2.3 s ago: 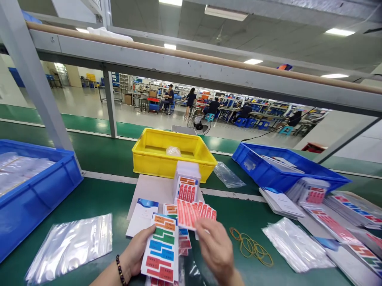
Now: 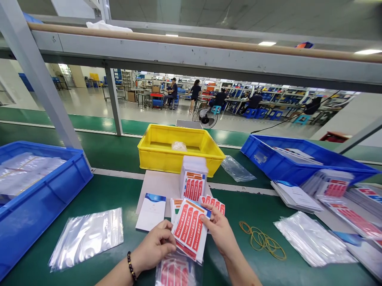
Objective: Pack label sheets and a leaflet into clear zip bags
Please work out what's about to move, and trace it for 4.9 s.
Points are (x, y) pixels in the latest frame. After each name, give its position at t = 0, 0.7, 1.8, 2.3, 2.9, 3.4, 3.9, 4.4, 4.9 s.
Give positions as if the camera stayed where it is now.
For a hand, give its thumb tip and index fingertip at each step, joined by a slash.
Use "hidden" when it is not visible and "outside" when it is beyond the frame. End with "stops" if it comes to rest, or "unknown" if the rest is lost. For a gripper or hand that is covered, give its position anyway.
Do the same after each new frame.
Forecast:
red label sheet: (189, 228) (176, 265) hidden hidden (171, 271) stops
clear zip bag: (176, 270) (176, 263) (174, 251) (169, 249) (168, 269) (167, 273) hidden hidden hidden
clear zip bag: hidden hidden hidden hidden (70, 259) (153, 270) (161, 261) (169, 263) (172, 265)
left hand: (178, 249)/(178, 251) (176, 234)/(173, 240) (176, 250)/(174, 249) (166, 237)/(170, 235) (104, 239)/(99, 254) (169, 228)/(167, 242) (172, 242)/(165, 252) (164, 236)/(168, 235) (165, 265)/(165, 271)
right hand: (200, 214)/(199, 206) (184, 237)/(183, 237) (171, 245)/(181, 250) unknown

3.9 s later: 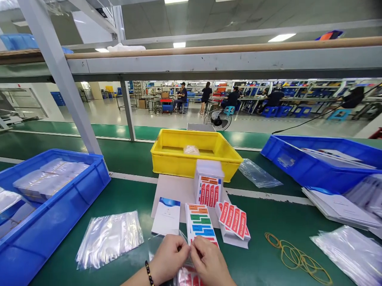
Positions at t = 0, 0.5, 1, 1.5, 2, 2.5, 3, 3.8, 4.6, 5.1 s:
clear zip bag: (179, 266) (188, 269) (190, 272) (214, 279) stops
white and blue leaflet: hidden (165, 216) (165, 216) (171, 211) (187, 251) (189, 258) hidden hidden hidden hidden
multicolour label sheet: (201, 225) (201, 225) (201, 225) (201, 225) (202, 222) (207, 228) (189, 251) (188, 252) (187, 253) (190, 255)
red label sheet: (233, 219) (233, 219) (233, 219) (233, 219) (233, 219) (232, 218) (232, 217) (235, 220) (200, 225) (190, 248)
left hand: (189, 249)/(183, 258) (181, 241)/(185, 241) (183, 272)/(184, 279) (174, 228)/(189, 252) (185, 244)/(193, 247) (186, 231)/(194, 243) (187, 233)/(191, 240) (189, 234)/(190, 240) (181, 224)/(191, 232) (189, 241)/(195, 241)
right hand: (192, 243)/(195, 258) (191, 248)/(186, 253) (187, 230)/(185, 235) (186, 225)/(181, 224) (204, 210)/(202, 207) (218, 205)/(218, 212) (239, 231)/(235, 227) (240, 234)/(239, 240) (215, 245)/(203, 237) (205, 236)/(201, 223)

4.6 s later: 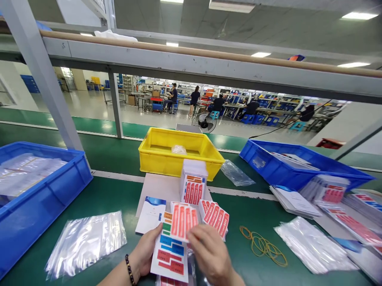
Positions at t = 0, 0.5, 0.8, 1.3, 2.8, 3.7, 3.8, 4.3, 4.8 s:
clear zip bag: (191, 275) (191, 275) (177, 274) (177, 278) (178, 275) (178, 279) (177, 278) (177, 278) hidden
multicolour label sheet: (171, 250) (174, 252) (195, 213) (188, 231) (182, 267) (183, 277) hidden hidden hidden
red label sheet: (184, 222) (173, 246) (192, 213) (185, 232) (177, 282) outside (176, 281) stops
clear zip bag: hidden hidden hidden hidden hidden (130, 238) (149, 259) (155, 256) (174, 264)
left hand: (166, 222)/(176, 230) (173, 239)/(179, 238) (174, 258)/(175, 260) (175, 253)/(175, 257) (177, 252)/(174, 256) (131, 241)/(123, 253) (149, 248)/(142, 260) (176, 233)/(171, 244) (170, 236)/(163, 245)
right hand: (197, 241)/(187, 234) (189, 232)/(185, 221) (203, 215)/(203, 213) (198, 219)/(196, 217) (179, 255)/(179, 258) (175, 241)/(172, 248) (170, 243)/(164, 238) (174, 244)/(171, 245) (175, 240)/(174, 235)

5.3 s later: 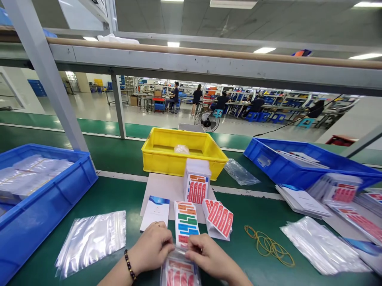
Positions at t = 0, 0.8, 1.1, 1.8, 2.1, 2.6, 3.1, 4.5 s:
clear zip bag: (180, 267) (178, 274) (205, 275) stops
white and blue leaflet: (155, 213) (160, 208) (174, 234) (179, 257) (179, 259) hidden hidden hidden
multicolour label sheet: (187, 223) (187, 223) (187, 223) (188, 217) (196, 219) (179, 252) stops
left hand: (171, 247)/(172, 252) (179, 249)/(182, 265) (168, 227)/(179, 232) (180, 258)/(187, 254) (177, 232)/(188, 241) (179, 233)/(182, 237) stops
right hand: (187, 250)/(193, 258) (173, 219)/(168, 220) (191, 223)/(186, 225) (196, 203)/(198, 208) (208, 200)/(208, 207) (220, 226)/(220, 225) (220, 227)/(220, 227) (224, 220)/(223, 227)

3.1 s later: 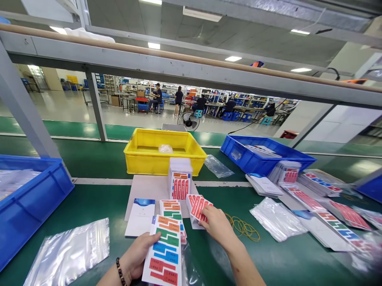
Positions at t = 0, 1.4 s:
right hand: (202, 219)/(202, 219) (205, 212)/(204, 218)

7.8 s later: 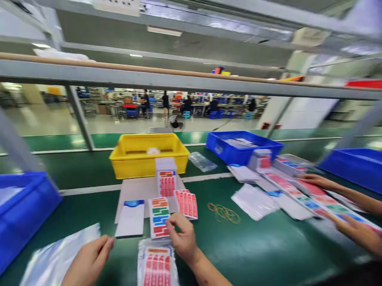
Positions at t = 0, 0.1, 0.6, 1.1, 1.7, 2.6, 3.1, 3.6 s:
clear zip bag: hidden hidden (64, 262) (144, 253) (130, 264) (153, 256) (154, 261) (150, 262)
left hand: (107, 238)/(101, 256) (100, 235)/(94, 252) (79, 253)/(80, 262) (146, 225)/(142, 240) (148, 233)/(141, 243) (140, 245)/(140, 249) (147, 266)/(142, 277) unknown
right hand: (167, 221)/(166, 229) (163, 224)/(161, 232) (149, 229)/(150, 238) (148, 235)/(140, 226) (148, 232)/(151, 245) (155, 245)/(162, 251) (132, 232)/(132, 232) (157, 210)/(154, 211)

